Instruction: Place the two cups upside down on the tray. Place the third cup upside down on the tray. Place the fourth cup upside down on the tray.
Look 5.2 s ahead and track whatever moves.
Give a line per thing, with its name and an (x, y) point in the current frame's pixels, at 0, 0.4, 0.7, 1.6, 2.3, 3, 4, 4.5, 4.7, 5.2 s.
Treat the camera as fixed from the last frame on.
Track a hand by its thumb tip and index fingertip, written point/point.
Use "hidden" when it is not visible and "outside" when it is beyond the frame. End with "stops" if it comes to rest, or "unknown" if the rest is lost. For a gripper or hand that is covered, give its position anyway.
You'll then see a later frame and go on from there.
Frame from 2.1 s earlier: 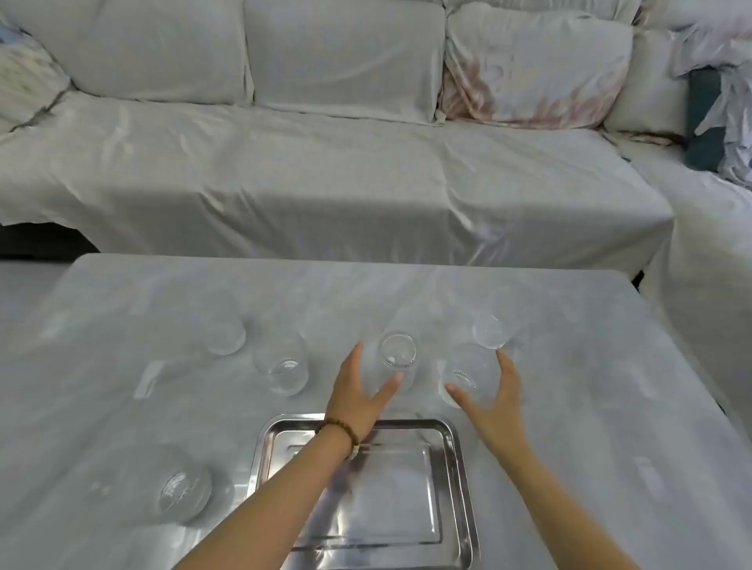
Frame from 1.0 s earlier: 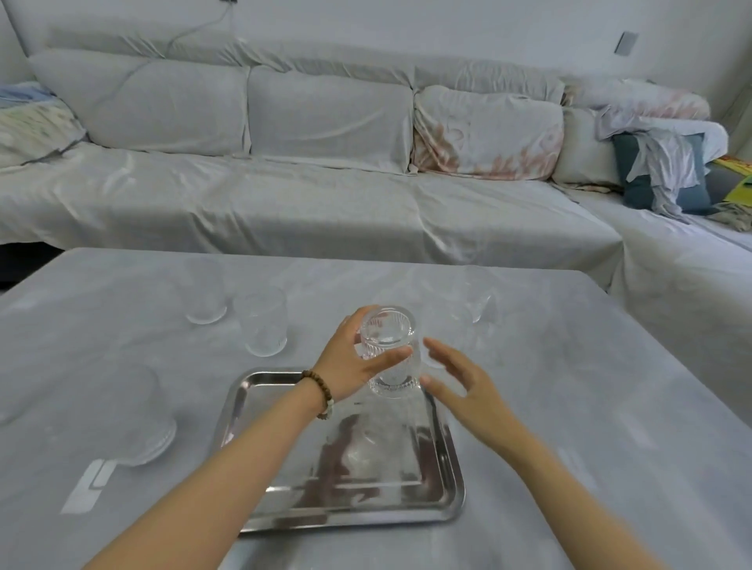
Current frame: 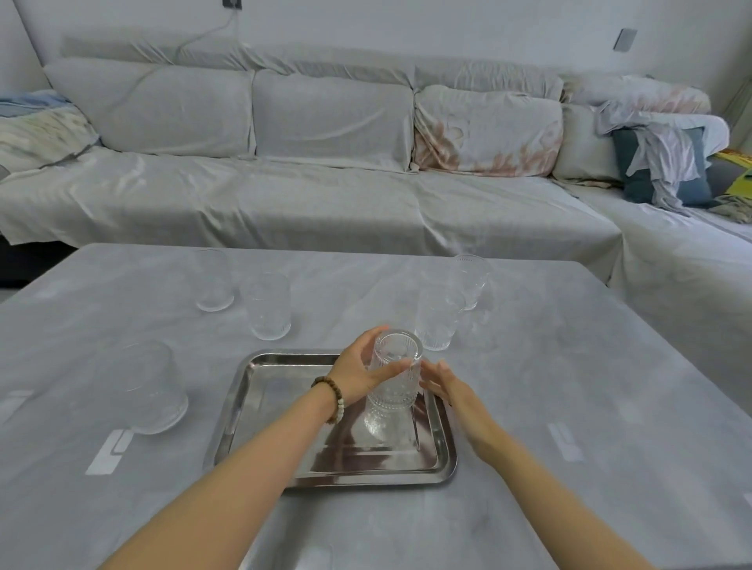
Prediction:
clear ribbed glass cup: (437, 317) (437, 317) (438, 318) (394, 259) (338, 354) (339, 371) stops
clear ribbed glass cup: (145, 387) (145, 387) (145, 387) (145, 387) (145, 387) (145, 387) (149, 380) (227, 320) (265, 331) (282, 366)
left hand: (411, 360)/(393, 326) (425, 284)/(408, 280) (459, 306)/(435, 282) (366, 229)/(378, 236) (309, 323)/(327, 322) (330, 343)/(335, 334) (153, 362)/(130, 331) (185, 315)/(212, 310) (226, 333)/(240, 325) (255, 338)/(267, 332)
right hand: (438, 357)/(409, 353) (496, 309)/(466, 315) (484, 309)/(457, 309) (424, 262)/(406, 262) (329, 356)/(345, 310) (324, 372)/(337, 325) (189, 374)/(213, 363) (234, 312)/(262, 289) (257, 329)/(283, 288) (263, 371)/(284, 318)

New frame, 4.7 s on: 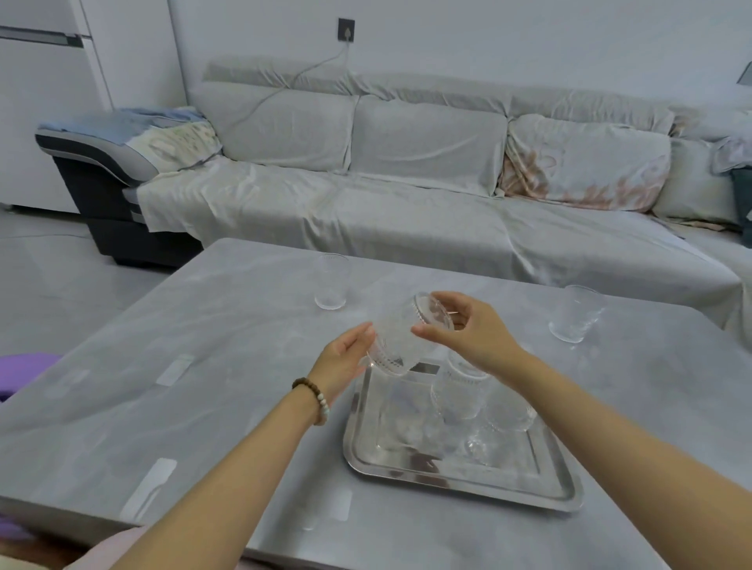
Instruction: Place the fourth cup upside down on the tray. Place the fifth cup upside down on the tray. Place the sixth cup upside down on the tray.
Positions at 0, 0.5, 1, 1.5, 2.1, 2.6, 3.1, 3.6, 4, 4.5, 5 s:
clear ribbed glass cup: (410, 334) (411, 369) (411, 372) (411, 371) (412, 363) stops
clear ribbed glass cup: (386, 312) (386, 312) (386, 312) (386, 312) (387, 311) (396, 263) (415, 330) (416, 421) (408, 424) (407, 420) (407, 418)
left hand: (374, 330)/(378, 326) (394, 339)/(397, 335) (414, 350)/(406, 335) (415, 349)/(404, 332) (406, 304)/(379, 275) (398, 245)/(379, 237) (398, 326)/(396, 306) (390, 393)/(398, 386) (396, 400)/(397, 391) (401, 396)/(397, 387) (338, 298)/(328, 291)
right hand: (412, 331)/(426, 297) (400, 370)/(412, 325) (428, 371)/(434, 326) (438, 368)/(441, 334) (415, 296)/(408, 305) (428, 264)/(416, 263) (453, 330)/(450, 305) (403, 414)/(416, 366) (394, 413)/(412, 373) (421, 401)/(421, 392) (399, 284)/(395, 280)

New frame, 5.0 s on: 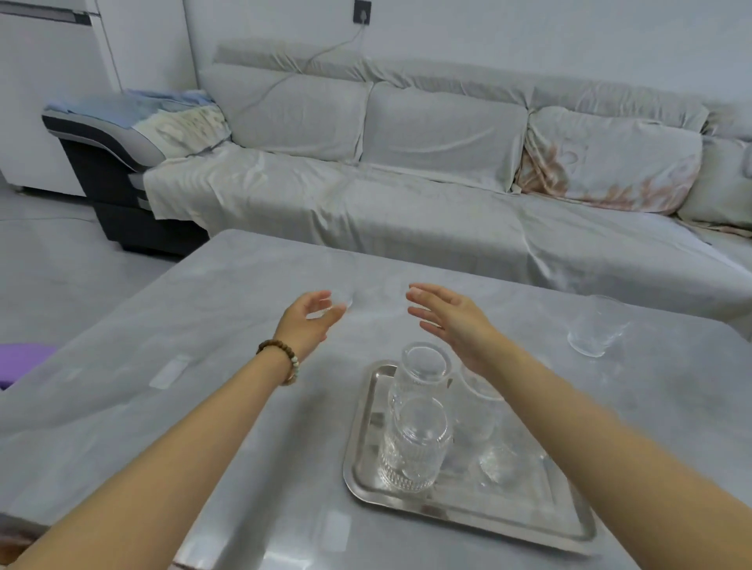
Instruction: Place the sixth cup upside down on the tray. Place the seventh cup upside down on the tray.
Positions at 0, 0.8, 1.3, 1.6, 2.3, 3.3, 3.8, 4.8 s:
clear ribbed glass cup: (335, 282) (338, 281) (380, 232) (465, 257) (525, 454) (479, 458) stops
left hand: (344, 304)/(334, 295) (351, 273)/(324, 250) (364, 216)/(354, 219) (439, 254)/(425, 253) (452, 403)/(430, 357) (450, 399)/(436, 362) (537, 307)/(526, 295) (632, 317)/(596, 290)
right hand: (411, 293)/(406, 288) (362, 269)/(354, 281) (410, 235)/(395, 233) (508, 257)/(484, 248) (538, 453)/(538, 397) (475, 459)/(484, 404) (684, 321)/(661, 314) (633, 323)/(610, 320)

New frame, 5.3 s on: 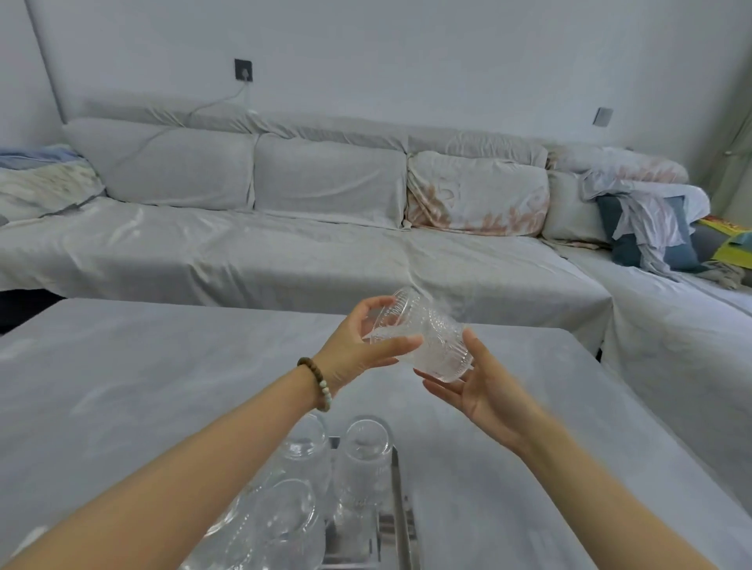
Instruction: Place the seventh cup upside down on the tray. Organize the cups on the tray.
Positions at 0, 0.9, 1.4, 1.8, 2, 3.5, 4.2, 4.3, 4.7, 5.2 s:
clear ribbed glass cup: (425, 335) (369, 550) (360, 548) (356, 547) (349, 550) stops
left hand: (418, 340)/(400, 299) (294, 504)/(295, 440) (294, 504)/(296, 441) (298, 506)/(296, 438) (262, 507)/(247, 404) outside/(217, 430) (282, 554)/(288, 452) (280, 559)/(287, 452) (283, 565)/(288, 438) (285, 552)/(287, 438)
right hand: (460, 332)/(431, 334) (354, 557)/(375, 466) (340, 552)/(364, 465) (335, 550)/(359, 464) (336, 568)/(393, 432) outside/(360, 436) (335, 563)/(300, 491) outside/(302, 486) (333, 455)/(359, 409) (333, 456)/(357, 409)

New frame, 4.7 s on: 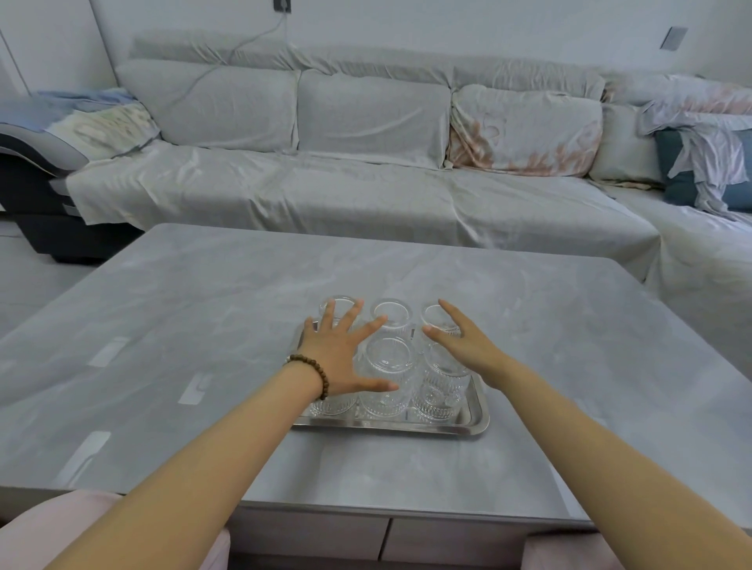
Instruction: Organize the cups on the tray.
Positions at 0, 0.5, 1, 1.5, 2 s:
left hand: (395, 387)/(384, 312) (397, 379)/(383, 313) (397, 379)/(384, 314) (395, 379)/(383, 315) (396, 361)/(381, 304)
right hand: (422, 325)/(436, 299) (421, 326)/(434, 298) (419, 324)/(435, 298) (420, 326)/(435, 300) (431, 291)/(448, 268)

